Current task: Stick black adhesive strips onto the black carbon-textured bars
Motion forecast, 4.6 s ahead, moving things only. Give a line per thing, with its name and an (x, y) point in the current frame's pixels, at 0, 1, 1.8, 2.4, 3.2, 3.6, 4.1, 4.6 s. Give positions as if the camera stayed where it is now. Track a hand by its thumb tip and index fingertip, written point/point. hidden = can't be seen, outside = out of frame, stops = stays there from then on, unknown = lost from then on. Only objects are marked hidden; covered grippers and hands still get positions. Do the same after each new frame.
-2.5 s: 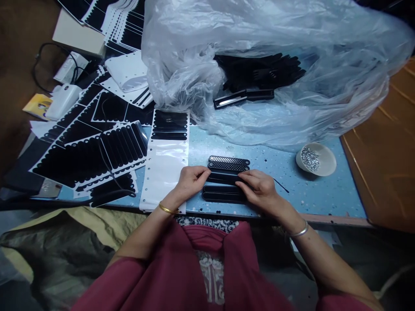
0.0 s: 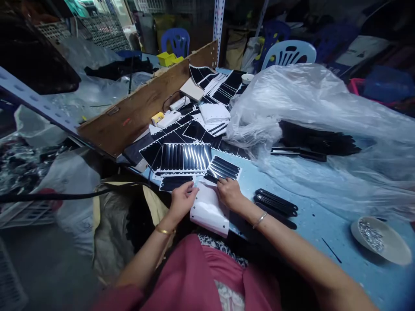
white backing sheet with black strips: (215, 195) (222, 205) (218, 184) (221, 188) stops
black adhesive strip: (215, 181) (224, 191) (309, 186) (259, 204) (277, 216) (275, 221) (270, 232) (226, 217)
black adhesive strip: hidden hidden hidden hidden (211, 185) (212, 183) (217, 188) (223, 193)
left hand: (199, 191)/(197, 185) (216, 194)/(215, 191) (211, 170)/(213, 169) (264, 193)/(260, 190) (207, 194)/(203, 202) (209, 197)/(215, 179) unknown
right hand: (219, 190)/(218, 189) (217, 196)/(216, 187) (331, 179)/(321, 183) (262, 195)/(258, 202) (283, 207)/(274, 210) (281, 214)/(271, 215) (275, 221)/(267, 222) (231, 205)/(223, 203)

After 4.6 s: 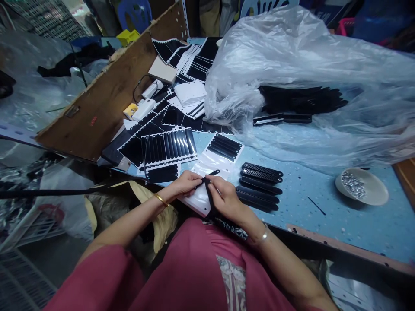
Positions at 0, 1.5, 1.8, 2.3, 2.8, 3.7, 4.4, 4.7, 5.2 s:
black adhesive strip: (211, 197) (204, 185) (211, 192) (243, 204) (263, 194) (264, 172) (257, 175) stops
black adhesive strip: (210, 175) (194, 182) stops
left hand: (206, 181)/(207, 185) (169, 195)/(174, 192) (192, 185)/(191, 187) (237, 182)/(233, 182) (250, 189)/(253, 180) (246, 172)/(249, 169) (244, 176)/(249, 172) stops
right hand: (211, 185)/(204, 185) (204, 181)/(204, 183) (207, 176)/(214, 186) (249, 188)/(235, 198) (278, 201)/(275, 199) (285, 179)/(281, 177) (268, 180)/(263, 178) stops

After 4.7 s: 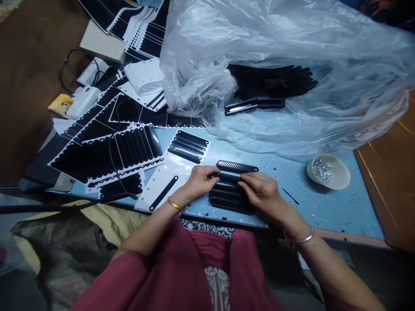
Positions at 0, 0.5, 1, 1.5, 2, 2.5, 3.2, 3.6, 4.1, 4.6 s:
left hand: (218, 179)/(222, 174) (217, 179)/(222, 174) (218, 179)/(222, 174) (218, 179)/(222, 174) (217, 178)/(222, 174) (218, 178)/(222, 174) (219, 168)/(221, 172) (221, 171)/(222, 172) stops

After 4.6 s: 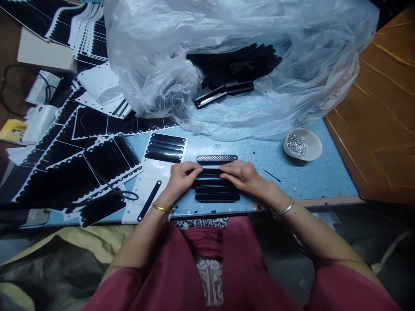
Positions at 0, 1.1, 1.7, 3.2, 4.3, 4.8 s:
white backing sheet with black strips: (154, 177) (154, 177) (154, 177) (159, 187) (151, 181) (151, 181)
black adhesive strip: hidden hidden hidden (128, 148) (193, 198) (211, 188)
left hand: (201, 169)/(202, 170) (201, 169)/(202, 170) (165, 176)/(174, 166) (127, 158)/(130, 156) (192, 192)/(191, 197) (204, 192)/(199, 193)
right hand: (222, 175)/(216, 171) (248, 175)/(246, 170) (240, 168)/(237, 165) (142, 155)/(141, 151) (200, 200)/(189, 195) (220, 192)/(217, 186)

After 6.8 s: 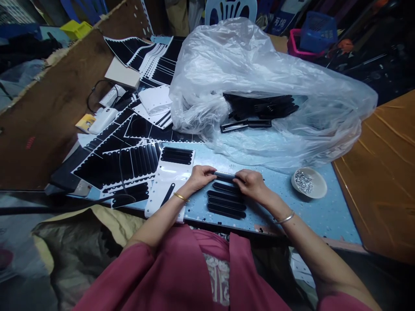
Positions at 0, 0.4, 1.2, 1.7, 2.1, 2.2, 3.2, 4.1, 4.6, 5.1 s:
right hand: (235, 179)/(235, 181) (235, 179)/(235, 181) (235, 179)/(234, 181) (236, 180)/(233, 179) (236, 179)/(233, 178) (236, 179)/(232, 177) (239, 172)/(235, 170) (240, 178)/(237, 177) (238, 180)/(235, 180) (237, 180)/(235, 181)

